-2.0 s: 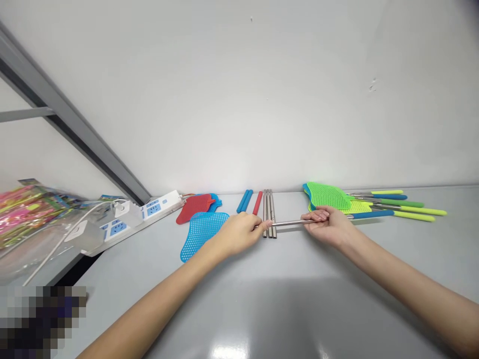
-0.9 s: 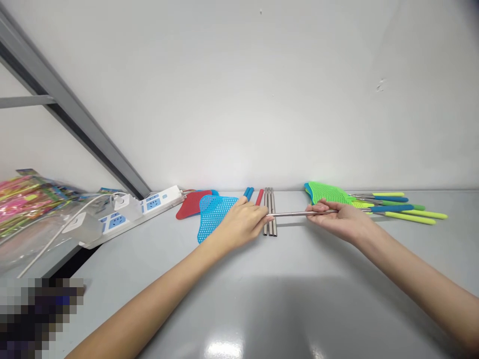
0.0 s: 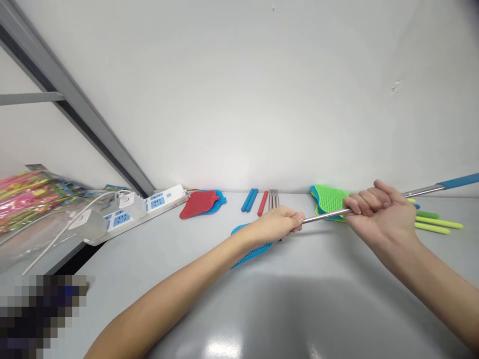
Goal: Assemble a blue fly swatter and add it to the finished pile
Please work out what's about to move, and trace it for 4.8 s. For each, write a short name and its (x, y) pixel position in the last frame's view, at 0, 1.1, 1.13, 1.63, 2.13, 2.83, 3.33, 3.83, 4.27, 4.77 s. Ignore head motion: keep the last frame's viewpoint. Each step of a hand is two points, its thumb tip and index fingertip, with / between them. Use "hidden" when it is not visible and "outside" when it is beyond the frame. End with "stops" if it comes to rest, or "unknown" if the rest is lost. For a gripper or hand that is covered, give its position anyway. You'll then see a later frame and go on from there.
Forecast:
blue fly swatter with metal shaft: (326, 215) (310, 223) (311, 224) (307, 226) (309, 226) (307, 221) (306, 221) (306, 215) (308, 212) (311, 213)
left hand: (307, 216)/(291, 232) (280, 230)/(273, 238) (281, 230)/(274, 239) (285, 229)/(273, 243) (298, 227)/(284, 244) (290, 226)/(276, 235) (287, 228)/(274, 226) (281, 221)/(279, 223) stops
right hand: (371, 189)/(384, 209) (343, 203)/(358, 213) (344, 204)/(359, 215) (344, 202)/(356, 218) (344, 197)/(357, 217) (346, 206)/(350, 202) unknown

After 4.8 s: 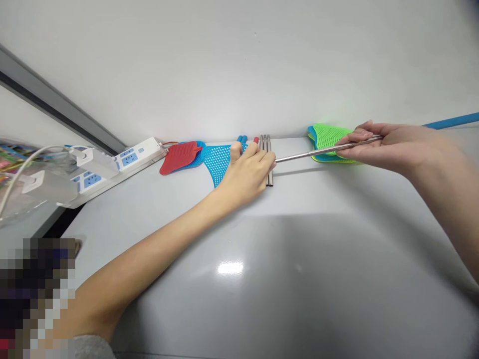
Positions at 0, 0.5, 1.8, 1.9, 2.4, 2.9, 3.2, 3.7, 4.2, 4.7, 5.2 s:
blue fly swatter with metal shaft: (305, 155) (304, 158) (306, 174) (306, 175) (313, 180) (311, 188) (302, 193) (300, 183) (311, 182) (303, 168) (309, 148)
left hand: (273, 165)/(270, 169) (275, 167)/(265, 175) (274, 177)/(255, 193) (274, 179)/(255, 194) (287, 185)/(265, 206) (288, 191)/(266, 211) (286, 199)/(262, 217) (281, 180)/(280, 216) (297, 210)/(269, 223) (264, 183)/(259, 191) (249, 144)/(233, 104)
right hand: (359, 140)/(375, 128) (380, 138)/(406, 117) (370, 145)/(384, 152) (370, 145)/(385, 153) (398, 131)/(410, 147) (381, 144)/(391, 160) (350, 159)/(364, 168) (344, 149)/(362, 149) (369, 134)/(375, 131) (373, 131)/(387, 132) (397, 128)/(414, 126)

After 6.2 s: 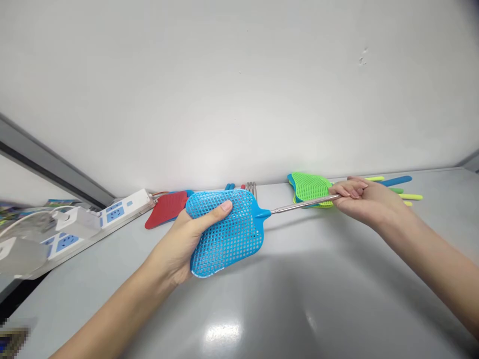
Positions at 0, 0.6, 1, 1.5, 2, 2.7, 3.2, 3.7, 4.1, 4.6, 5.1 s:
blue fly swatter with metal shaft: (296, 206) (293, 209) (298, 213) (289, 205) (280, 203) stops
left hand: (234, 206)/(238, 197) (234, 211)/(239, 208) (238, 214)/(247, 218) (225, 203)/(235, 204) (214, 198)/(224, 194) (216, 198)/(227, 195) stops
right hand: (347, 186)/(366, 190) (354, 184)/(368, 201) (380, 176)/(396, 203) (346, 186)/(363, 185) (329, 193)/(326, 185) (326, 195)/(324, 186) (327, 195)/(326, 188) (327, 194)/(325, 186) (326, 193)/(325, 186) (323, 196)/(323, 189) (317, 197)/(311, 188)

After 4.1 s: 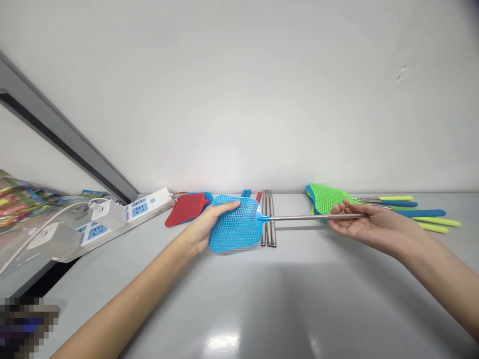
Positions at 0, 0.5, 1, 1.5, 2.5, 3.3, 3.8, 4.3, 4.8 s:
blue fly swatter with metal shaft: (303, 217) (301, 219) (302, 218) (312, 223) (320, 236) (327, 244) (331, 247) (335, 244) (333, 234)
left hand: (240, 204)/(247, 203) (240, 204)/(247, 205) (241, 205)/(247, 204) (248, 220)/(253, 211) (254, 228)/(256, 218) (262, 236)/(266, 225) (268, 238)/(270, 229) (272, 242)/(275, 239) (267, 227)/(271, 219)
right hand: (349, 208)/(349, 201) (346, 211)/(346, 204) (341, 212)/(335, 202) (332, 212)/(331, 239) (328, 224)/(348, 253) (323, 229)/(342, 260) (322, 231)/(342, 264) (325, 228)/(347, 260) (324, 219)/(347, 250)

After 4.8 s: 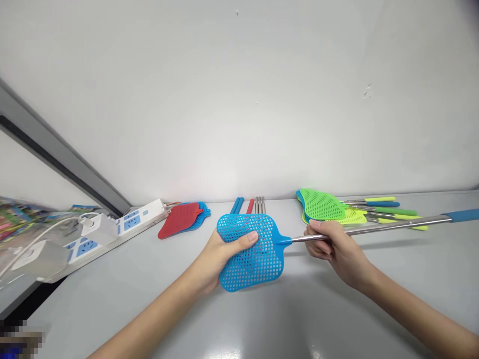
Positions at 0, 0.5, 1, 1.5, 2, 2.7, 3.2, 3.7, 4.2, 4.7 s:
blue fly swatter with metal shaft: (318, 237) (303, 225) (300, 235) (296, 239) (292, 241) (295, 239) (292, 242) (291, 248) (292, 252) (292, 270)
left hand: (256, 234)/(261, 226) (231, 212)/(235, 206) (263, 255)/(271, 237) (258, 250)/(255, 250) (258, 252)/(256, 254) (258, 249)/(263, 249) (260, 254)/(265, 253) (257, 259)/(250, 267) (260, 265)/(251, 281) (259, 275)/(246, 294)
right hand: (311, 224)/(332, 252) (317, 210)/(333, 237) (309, 218)/(324, 245) (302, 224)/(317, 250) (300, 224)/(314, 250) (300, 224)/(313, 250) (298, 228)/(310, 251) (295, 234)/(309, 262) (297, 229)/(306, 275) (292, 255)/(305, 312)

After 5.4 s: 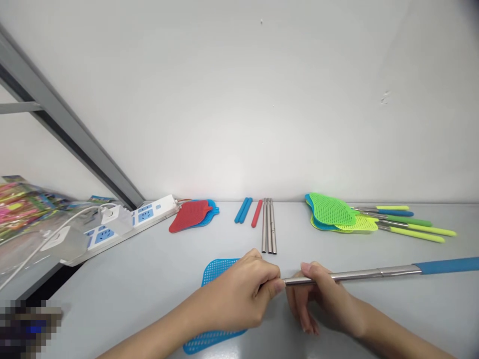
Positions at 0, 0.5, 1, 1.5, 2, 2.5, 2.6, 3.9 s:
blue fly swatter with metal shaft: (303, 279) (306, 263) (302, 244) (323, 227) (327, 244) (328, 248) (327, 244) (321, 248)
left hand: (277, 283)/(262, 304) (291, 273)/(284, 291) (275, 259)/(267, 257) (262, 228)/(268, 224) (272, 240)/(268, 233) (276, 253)/(278, 252) (278, 253)/(277, 251) (269, 251)/(271, 250)
right hand: (300, 264)/(304, 331) (300, 243)/(306, 286) (330, 222)/(335, 217) (363, 215)/(379, 220) (362, 219)/(381, 233) (373, 207)/(389, 228) (372, 207)/(389, 229) (360, 219)/(377, 237)

